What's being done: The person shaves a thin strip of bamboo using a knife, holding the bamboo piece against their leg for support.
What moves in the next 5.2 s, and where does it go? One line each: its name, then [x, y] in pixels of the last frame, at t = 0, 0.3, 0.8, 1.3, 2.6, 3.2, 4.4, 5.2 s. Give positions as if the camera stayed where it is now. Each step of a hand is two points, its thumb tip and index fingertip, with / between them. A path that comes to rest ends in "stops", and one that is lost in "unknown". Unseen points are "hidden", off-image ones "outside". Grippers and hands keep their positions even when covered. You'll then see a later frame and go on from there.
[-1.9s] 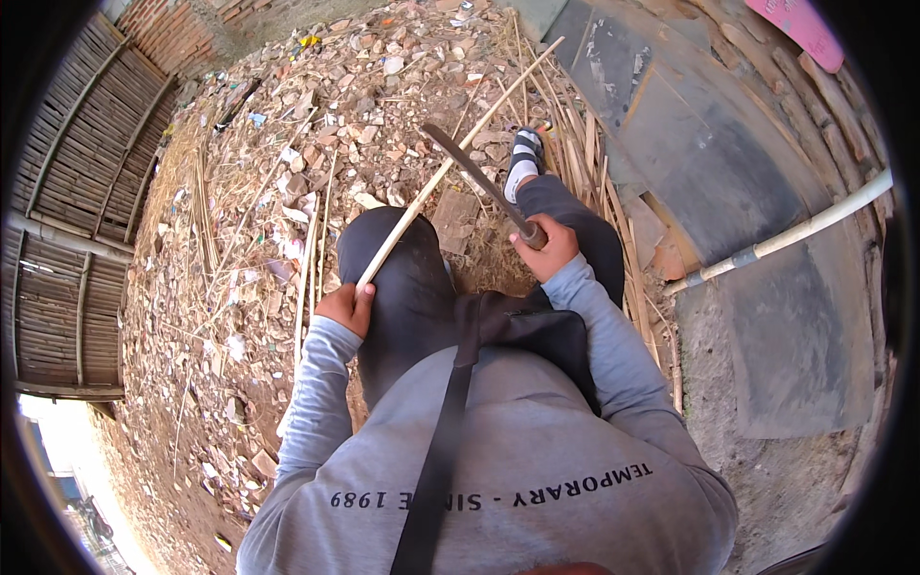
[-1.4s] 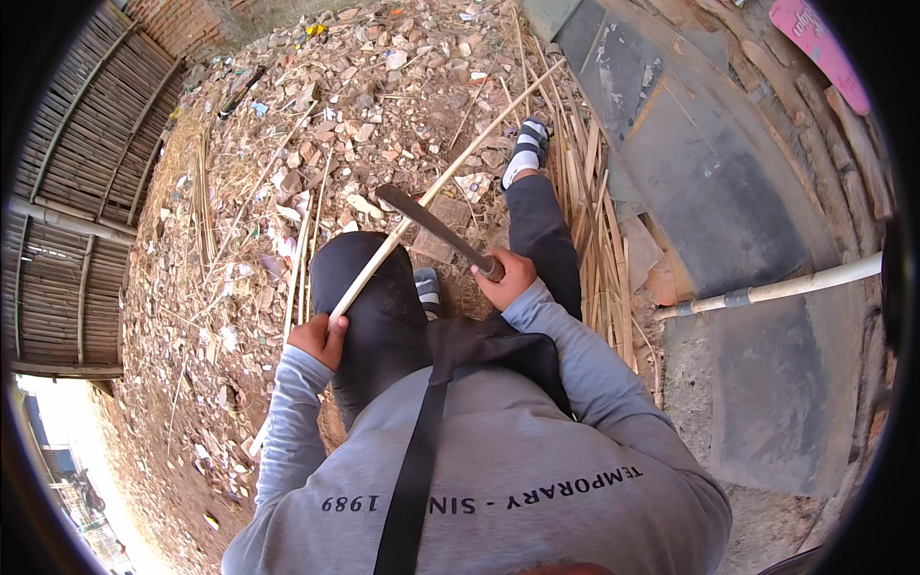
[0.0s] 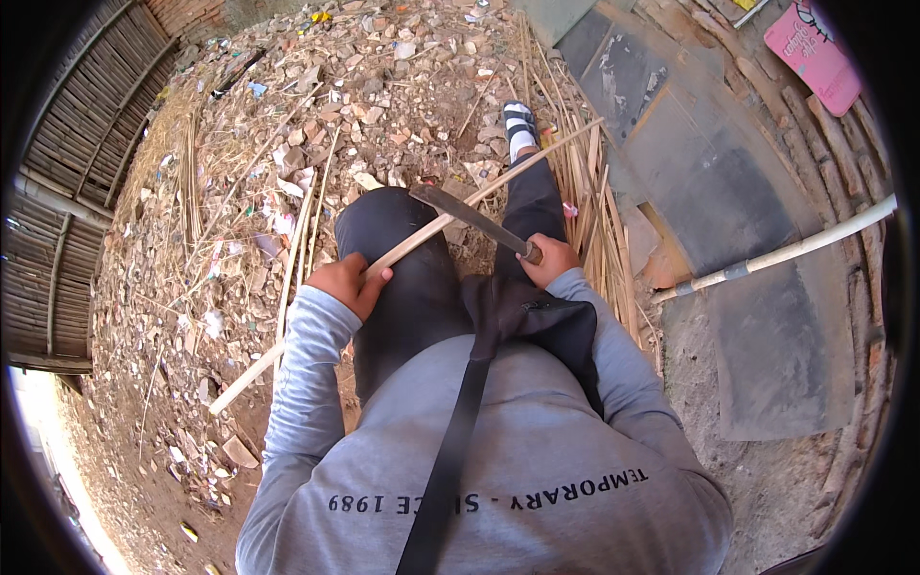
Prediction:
large dark-bladed knife: [479, 221] [479, 218] [484, 216] [485, 212] hidden hidden [494, 211] [494, 209]

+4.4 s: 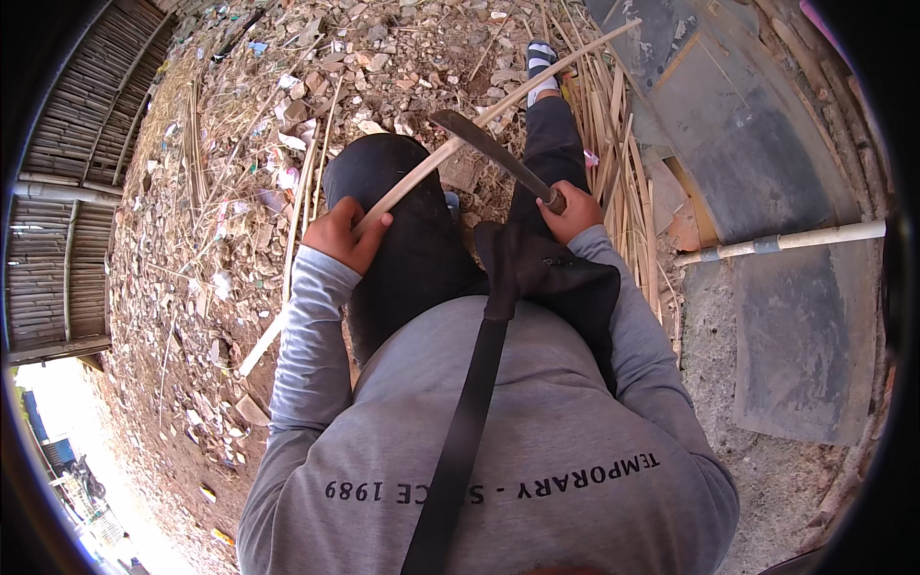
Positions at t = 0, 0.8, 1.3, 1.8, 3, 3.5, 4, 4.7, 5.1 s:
large dark-bladed knife: [503, 157] [503, 156] [503, 156] [503, 155] [505, 161] [503, 153] [485, 147] [454, 133] [477, 107]
left hand: [386, 219]/[355, 227] [385, 220]/[354, 226] [385, 220]/[354, 226] [385, 219]/[353, 225] [383, 218]/[356, 231] [383, 217]/[354, 225] [373, 225]/[350, 246] stops
right hand: [542, 202]/[552, 195] [541, 201]/[552, 196] [542, 202]/[552, 196] [542, 201]/[552, 195] [543, 203]/[552, 197] [541, 201]/[553, 194] [536, 199]/[554, 190] [522, 163]/[533, 153] [528, 156]/[541, 148]

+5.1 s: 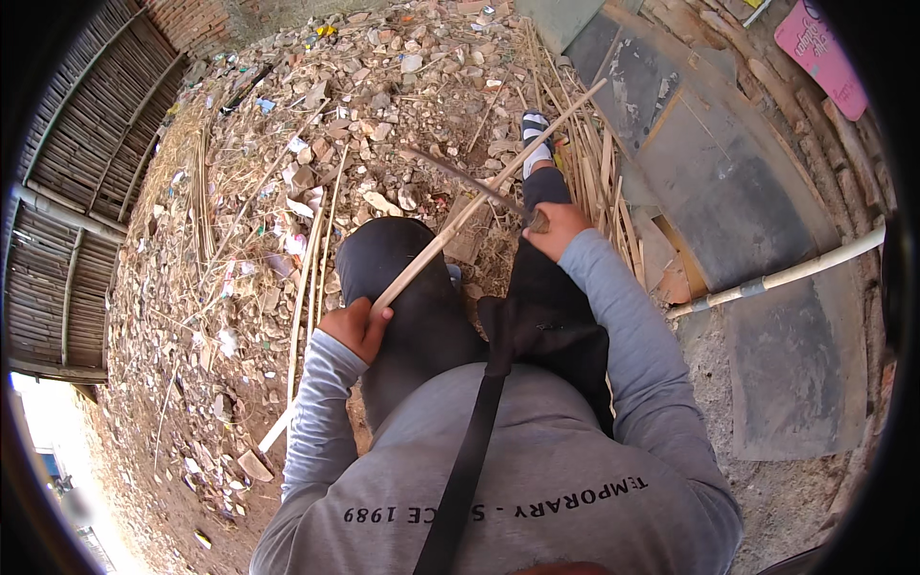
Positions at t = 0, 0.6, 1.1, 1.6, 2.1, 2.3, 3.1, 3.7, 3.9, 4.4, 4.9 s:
large dark-bladed knife: [479, 187] [461, 219] [475, 212] [490, 194] [496, 194] [459, 222] [492, 194] [482, 206] [473, 216] [482, 213] [492, 204]
right hand: [527, 233]/[538, 224] [521, 256]/[533, 244] [529, 251]/[541, 239] [534, 243]/[544, 230] [534, 242]/[543, 230] [518, 263]/[530, 249] [535, 242]/[545, 229] [529, 254]/[539, 242] stops

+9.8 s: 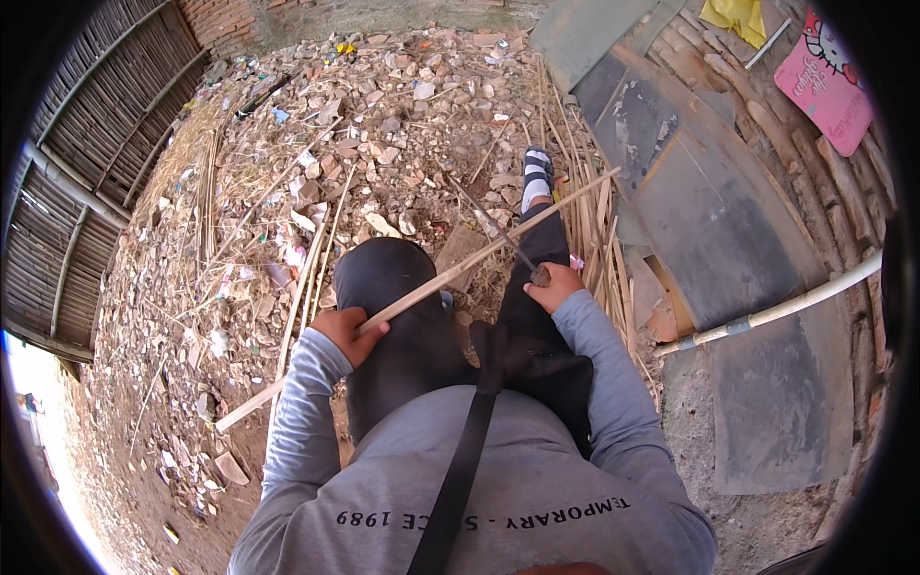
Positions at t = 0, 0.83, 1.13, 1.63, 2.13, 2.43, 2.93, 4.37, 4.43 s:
large dark-bladed knife: [503, 234] [498, 241] [498, 240] [501, 241] [518, 221] [502, 235] [500, 223] [507, 219] [507, 221]
right hand: [526, 286]/[538, 276] [522, 290]/[534, 283] [523, 292]/[533, 284] [522, 292]/[534, 285] [544, 275]/[559, 271] [530, 287]/[540, 280] [530, 274]/[541, 267] [541, 267]/[549, 259] [542, 265]/[550, 259]

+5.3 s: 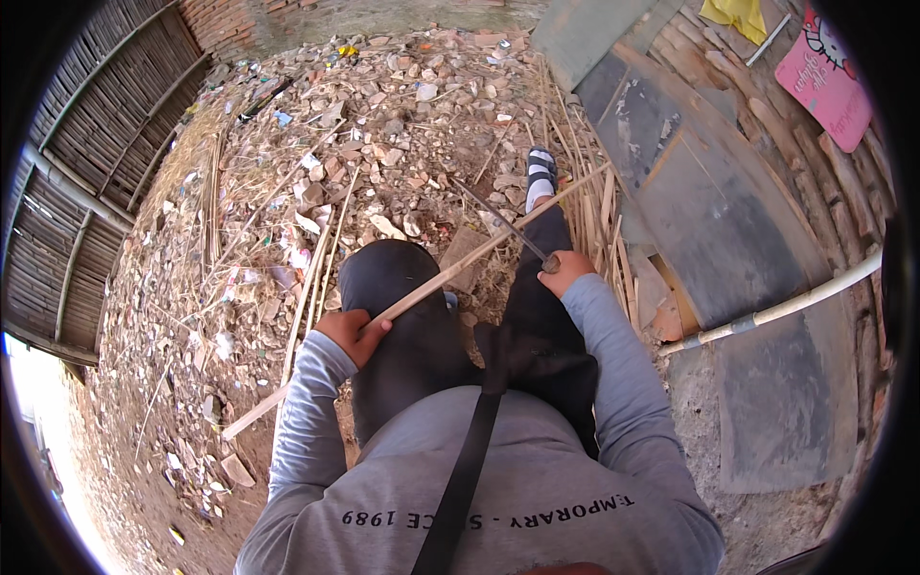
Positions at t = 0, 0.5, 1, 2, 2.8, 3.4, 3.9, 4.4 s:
large dark-bladed knife: [507, 226] [509, 227] [511, 231] [512, 234] [491, 240] [506, 232] stops

